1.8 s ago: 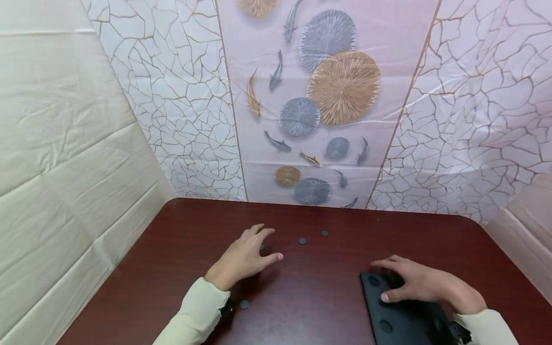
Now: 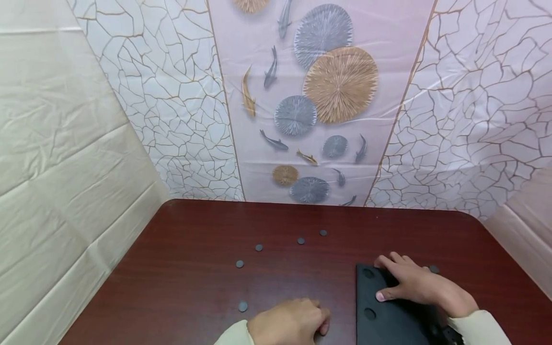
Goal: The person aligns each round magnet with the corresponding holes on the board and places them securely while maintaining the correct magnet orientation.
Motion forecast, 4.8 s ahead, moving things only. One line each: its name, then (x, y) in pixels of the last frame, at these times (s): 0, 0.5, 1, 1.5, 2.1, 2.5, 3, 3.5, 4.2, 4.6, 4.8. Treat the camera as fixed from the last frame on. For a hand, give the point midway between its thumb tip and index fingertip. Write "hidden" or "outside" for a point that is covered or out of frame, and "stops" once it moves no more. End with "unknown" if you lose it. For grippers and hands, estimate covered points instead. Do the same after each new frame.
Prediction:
black board with six round holes: (404, 317) (388, 316) (371, 317) (358, 316) (338, 310) (328, 304) (321, 295) (321, 288) stops
left hand: (329, 341) (323, 342) (313, 341) (299, 322) (290, 282) (291, 273) (287, 272) (288, 266) (288, 264) stops
right hand: (377, 277) (373, 272) (370, 271) (368, 273) (360, 279) (358, 276) (355, 270) (354, 268) (356, 268) stops

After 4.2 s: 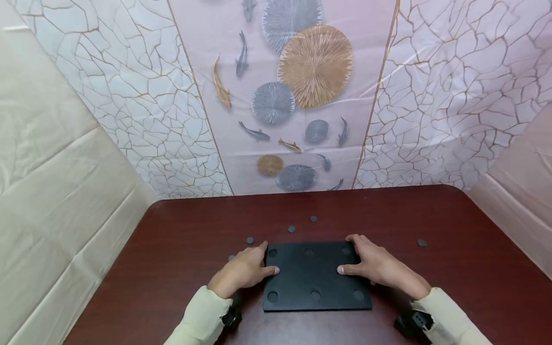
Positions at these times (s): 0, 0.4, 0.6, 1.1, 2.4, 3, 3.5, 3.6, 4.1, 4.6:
left hand: (279, 254) (278, 252) (278, 251) (277, 250) (251, 235) (255, 240) stops

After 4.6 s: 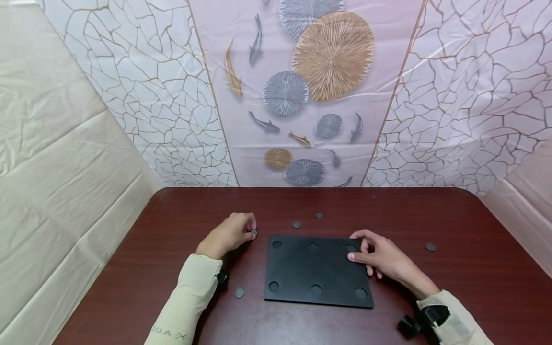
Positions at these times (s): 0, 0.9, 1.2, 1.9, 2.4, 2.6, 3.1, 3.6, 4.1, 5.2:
small round gray magnet: (254, 233) (255, 232) (257, 234) (256, 234) (262, 234) (264, 235) (271, 238) (276, 241) stops
left hand: (260, 234) (263, 233) (263, 234) (263, 234) (268, 234) (271, 235) (277, 238) (281, 241) (282, 242) (266, 235)

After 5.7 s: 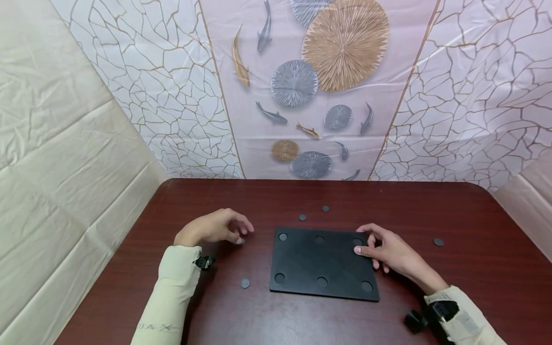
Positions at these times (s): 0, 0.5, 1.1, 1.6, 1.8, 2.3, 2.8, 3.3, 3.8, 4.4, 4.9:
small round gray magnet: (241, 241) (241, 241) (239, 243) (240, 242) (242, 242) (243, 242) (251, 247) (258, 251) (264, 257) (270, 265) (274, 270)
left hand: (252, 236) (246, 243) (245, 244) (245, 244) (246, 243) (248, 243) (256, 248) (264, 252) (270, 258) (277, 265) (281, 272)

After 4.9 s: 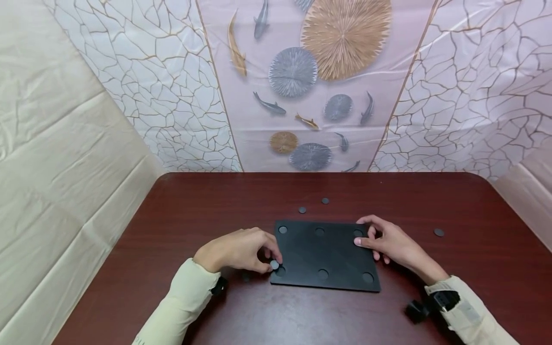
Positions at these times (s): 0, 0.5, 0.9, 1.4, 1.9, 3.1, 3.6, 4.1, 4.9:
left hand: (281, 266) (283, 268) (283, 268) (285, 269) (286, 269) (291, 255) (272, 238) (254, 248) (253, 280)

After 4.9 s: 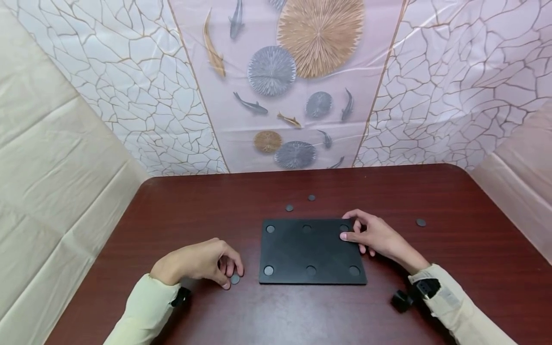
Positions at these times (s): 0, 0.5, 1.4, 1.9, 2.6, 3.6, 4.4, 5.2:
small round gray magnet: (235, 279) (234, 280) (237, 278) (241, 271) (253, 262) (270, 262) (282, 265) (292, 265)
left hand: (240, 281) (239, 282) (241, 278) (245, 272) (258, 262) (277, 262) (289, 266) (298, 264)

